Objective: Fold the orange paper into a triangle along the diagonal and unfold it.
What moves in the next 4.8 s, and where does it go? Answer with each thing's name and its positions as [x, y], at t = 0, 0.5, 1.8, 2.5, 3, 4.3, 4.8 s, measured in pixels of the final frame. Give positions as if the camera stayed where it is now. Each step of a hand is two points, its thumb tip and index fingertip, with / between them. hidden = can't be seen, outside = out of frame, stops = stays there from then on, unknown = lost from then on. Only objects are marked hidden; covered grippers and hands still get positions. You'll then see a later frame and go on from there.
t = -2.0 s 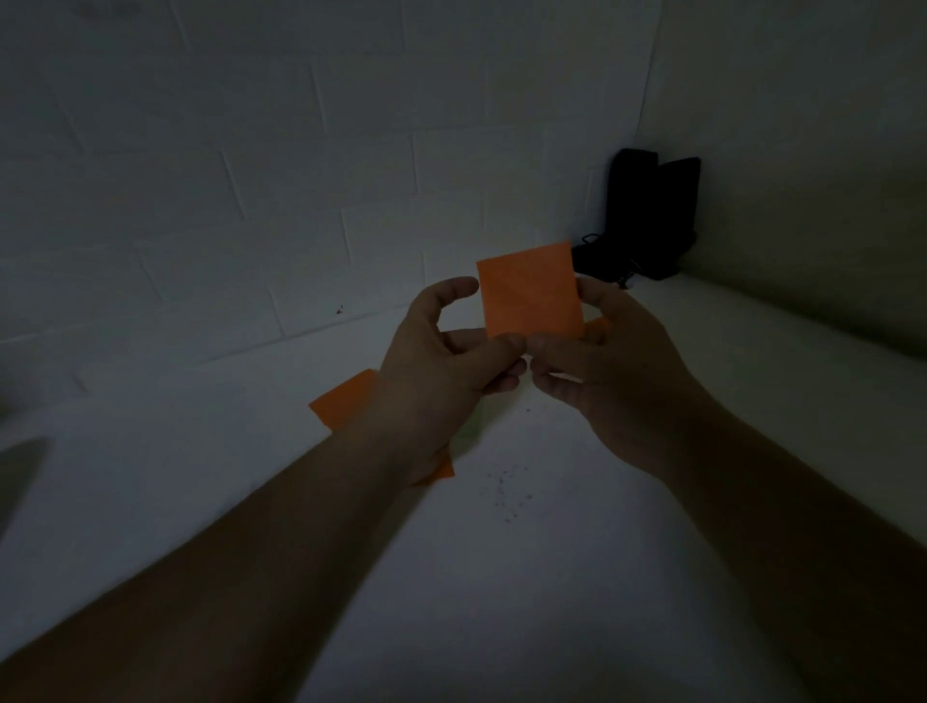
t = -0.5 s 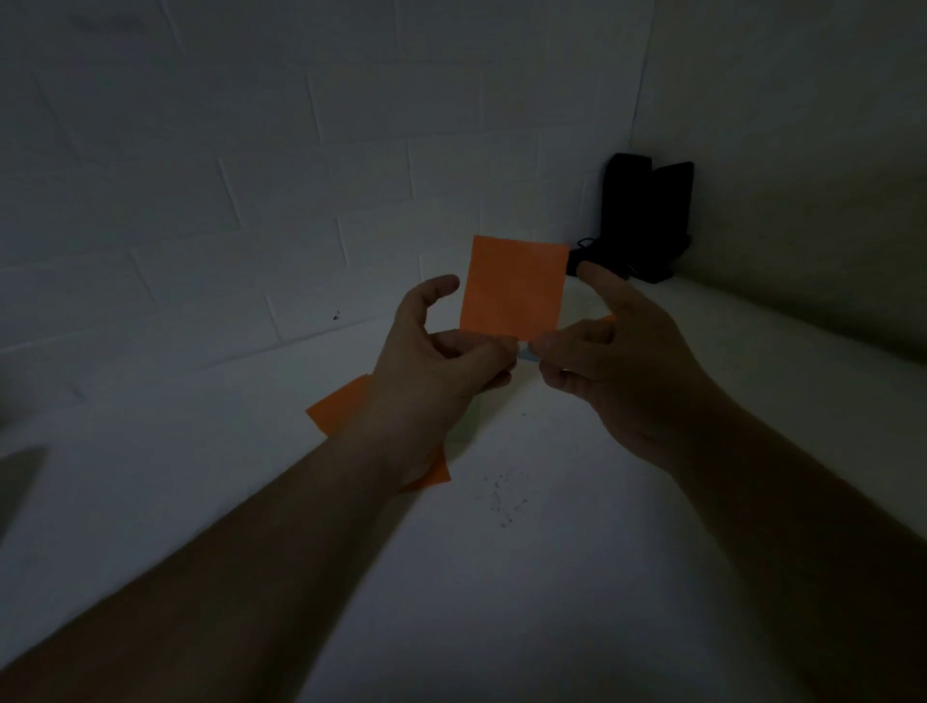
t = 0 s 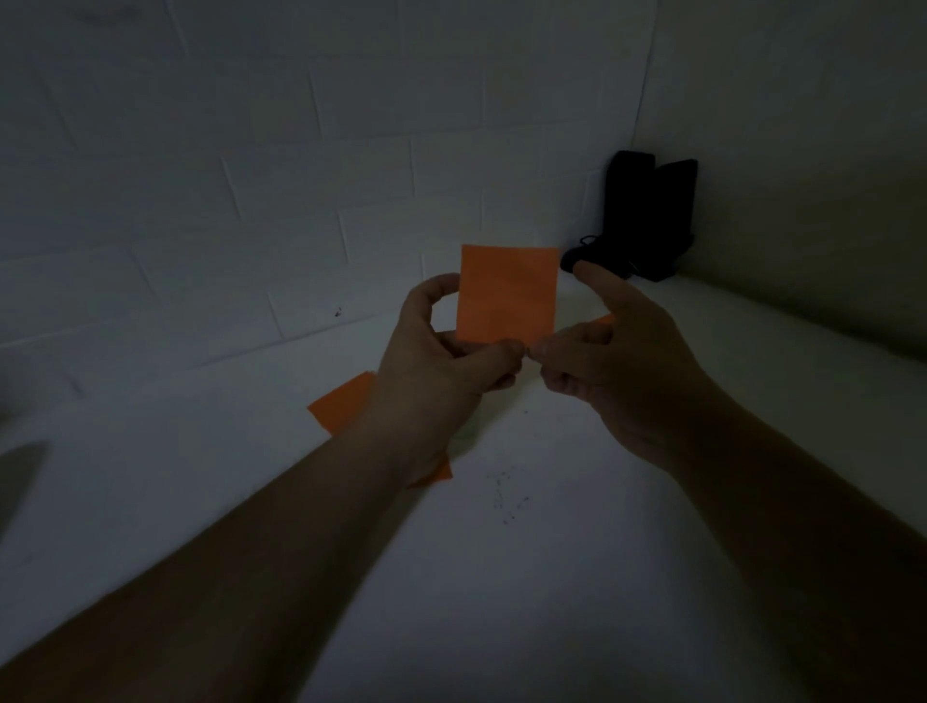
orange square paper: [508, 296] [528, 289] [509, 334] [513, 357] [522, 362] [522, 379] [516, 402]
left hand: [520, 346]/[465, 282] [504, 336]/[461, 281] [510, 362]/[522, 341] [503, 372]/[525, 354] [502, 339]/[510, 316] [501, 354]/[512, 347] [523, 369]/[535, 349]
right hand: [528, 345]/[572, 267] [553, 336]/[593, 257] [539, 347]/[538, 328] [536, 359]/[540, 333] [549, 350]/[544, 331] [560, 350]/[551, 321] [552, 355]/[543, 325]

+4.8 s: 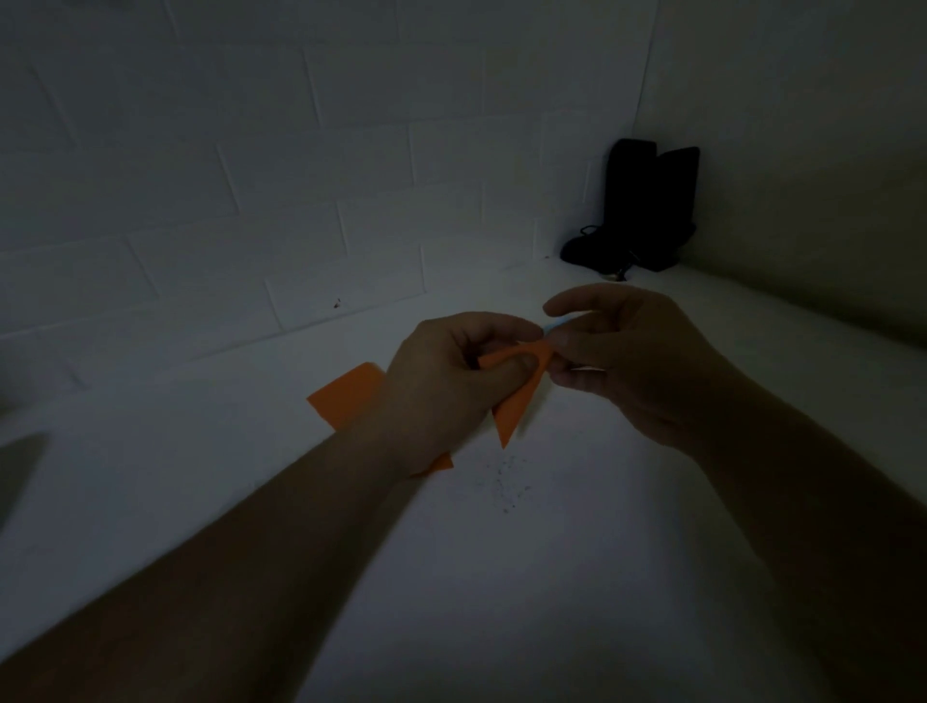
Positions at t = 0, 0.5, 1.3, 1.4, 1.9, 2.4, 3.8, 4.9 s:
orange square paper: [516, 391] [518, 404] [511, 386] [513, 385] [524, 383] [532, 389] [540, 382] [526, 381]
left hand: [523, 358]/[535, 338] [529, 361]/[531, 351] [516, 348]/[515, 337] [517, 346]/[519, 337] [523, 359]/[517, 337] [526, 350]/[527, 335] [511, 364]/[529, 338] [515, 346]/[520, 336]
right hand: [552, 344]/[543, 314] [546, 343]/[545, 300] [540, 337]/[548, 282] [542, 337]/[549, 280] [543, 330]/[562, 269] [550, 322]/[566, 270] [559, 322]/[565, 266] [535, 334]/[543, 284]

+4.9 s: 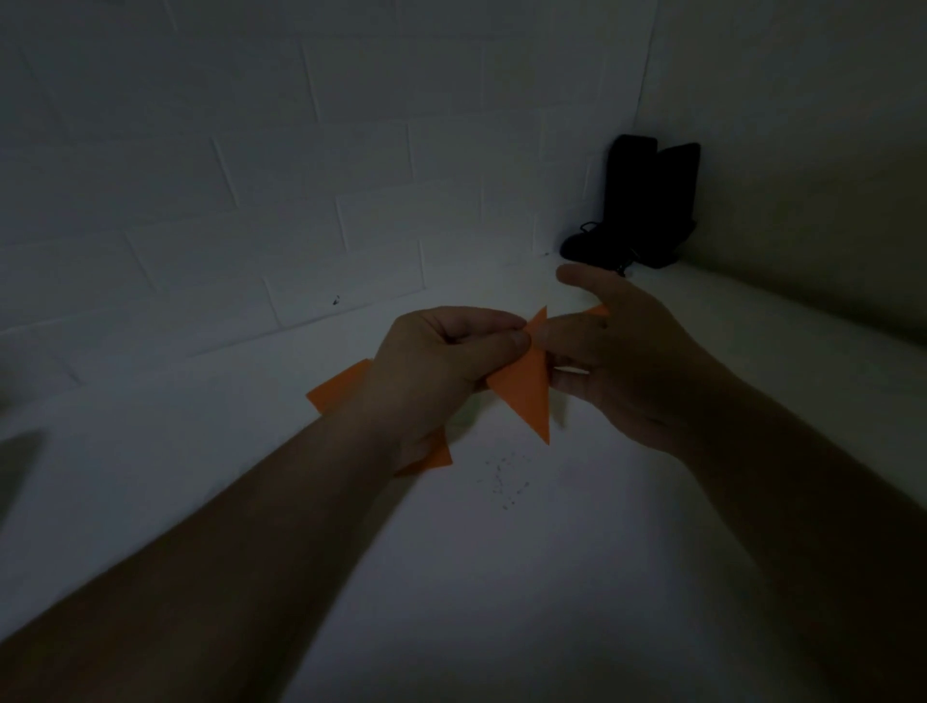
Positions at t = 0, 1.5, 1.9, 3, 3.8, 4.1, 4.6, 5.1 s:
orange square paper: [526, 377] [511, 370] [506, 355] [486, 333] [488, 331] [496, 339] [513, 355] [519, 367]
left hand: [514, 342]/[520, 332] [504, 336]/[506, 329] [497, 322]/[499, 316] [470, 303]/[476, 296] [471, 303]/[476, 297] [481, 309]/[485, 301] [498, 322]/[501, 311] [506, 334]/[510, 322]
right hand: [535, 330]/[542, 279] [518, 345]/[536, 281] [524, 352]/[529, 293] [512, 370]/[522, 303] [516, 384]/[520, 300] [520, 376]/[519, 307] [523, 372]/[526, 294] [535, 366]/[530, 288]

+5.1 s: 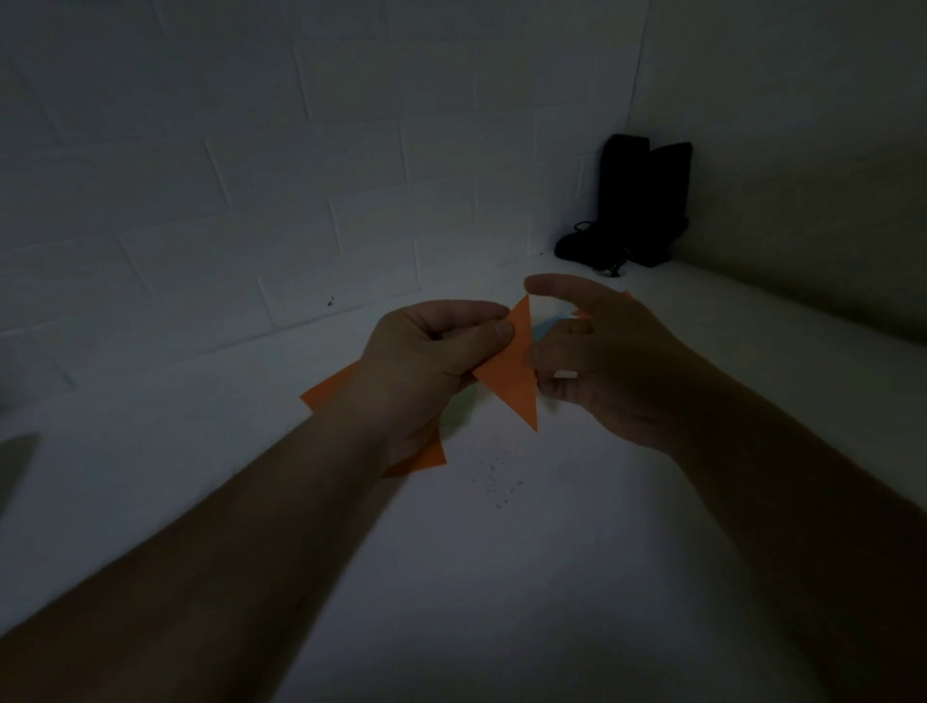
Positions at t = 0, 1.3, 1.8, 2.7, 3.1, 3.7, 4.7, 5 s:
orange square paper: [511, 367] [514, 382] [548, 276] [537, 295] [518, 291] [524, 300] [513, 357] [515, 354]
left hand: [498, 334]/[502, 322] [508, 344]/[523, 339] [452, 262]/[503, 302] [498, 358]/[505, 345] [487, 348]/[490, 330] [503, 361]/[497, 315] [493, 343]/[501, 331] [491, 342]/[495, 330]
right hand: [527, 366]/[522, 288] [538, 332]/[520, 310] [523, 330]/[522, 338] [553, 314]/[569, 319] [618, 274]/[627, 284] [500, 333]/[495, 344] [536, 367]/[532, 372] [540, 361]/[539, 362]

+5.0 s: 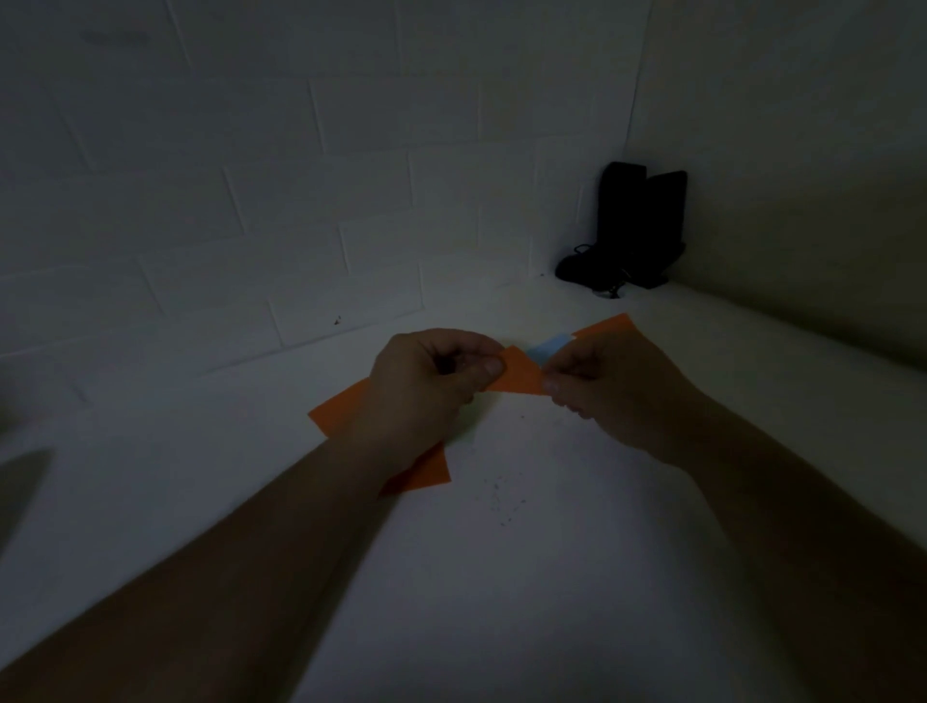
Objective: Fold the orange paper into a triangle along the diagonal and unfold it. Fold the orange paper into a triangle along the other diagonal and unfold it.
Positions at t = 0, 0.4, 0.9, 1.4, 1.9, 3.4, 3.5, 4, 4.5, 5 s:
orange square paper: [519, 374] [525, 380] [530, 389] [581, 369] [588, 370] hidden hidden hidden hidden hidden
orange paper sheet: [423, 468] [423, 468] [423, 468] [423, 468] [406, 453] [494, 333] [495, 334] [515, 305] [513, 311] [505, 325]
left hand: [495, 363]/[499, 351] [498, 368]/[505, 356] [505, 371]/[512, 363] [390, 352]/[411, 344] [399, 458]/[408, 393] [459, 330]/[456, 319] [455, 327]/[462, 319] [491, 356]/[488, 316] [495, 376]/[478, 274] [458, 357]/[484, 315]
right hand: [543, 381]/[542, 383] [552, 400]/[548, 383] [541, 390]/[541, 383] [604, 368]/[603, 355] [607, 366]/[613, 352] [523, 361]/[513, 332] [515, 375]/[509, 348] [523, 361]/[529, 307] [530, 356]/[552, 257] [554, 374]/[524, 310]

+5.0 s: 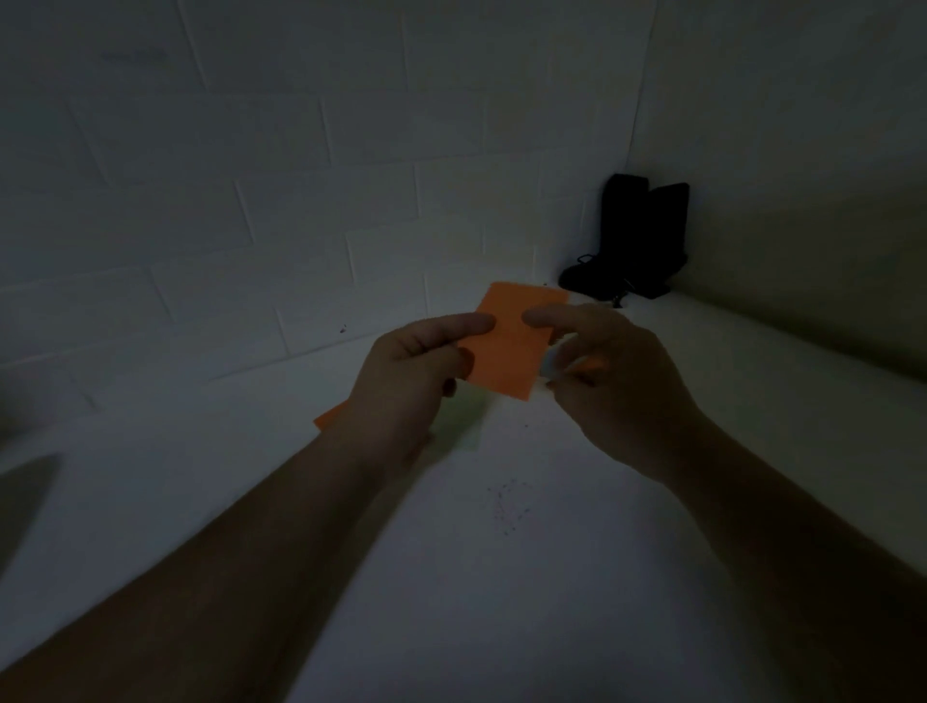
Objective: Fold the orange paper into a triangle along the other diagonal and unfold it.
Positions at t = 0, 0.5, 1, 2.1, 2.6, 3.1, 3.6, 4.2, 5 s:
orange paper sheet: [511, 338] [521, 349] [531, 349] [544, 330] [547, 344] [534, 337] [549, 343] [531, 405] [543, 404]
left hand: [462, 366]/[489, 325] [487, 370]/[497, 342] [471, 372]/[502, 354] [490, 374]/[492, 360] [484, 362]/[487, 348] [497, 370]/[494, 330] [487, 344]/[486, 334] [481, 343]/[483, 309] [490, 350]/[480, 346]
right hand: [557, 383]/[529, 320] [514, 405]/[510, 371] [521, 401]/[516, 364] [524, 389]/[534, 347] [520, 404]/[519, 345] [534, 360]/[549, 349] [546, 348]/[562, 303] [530, 364]/[531, 353] [526, 364]/[528, 350]

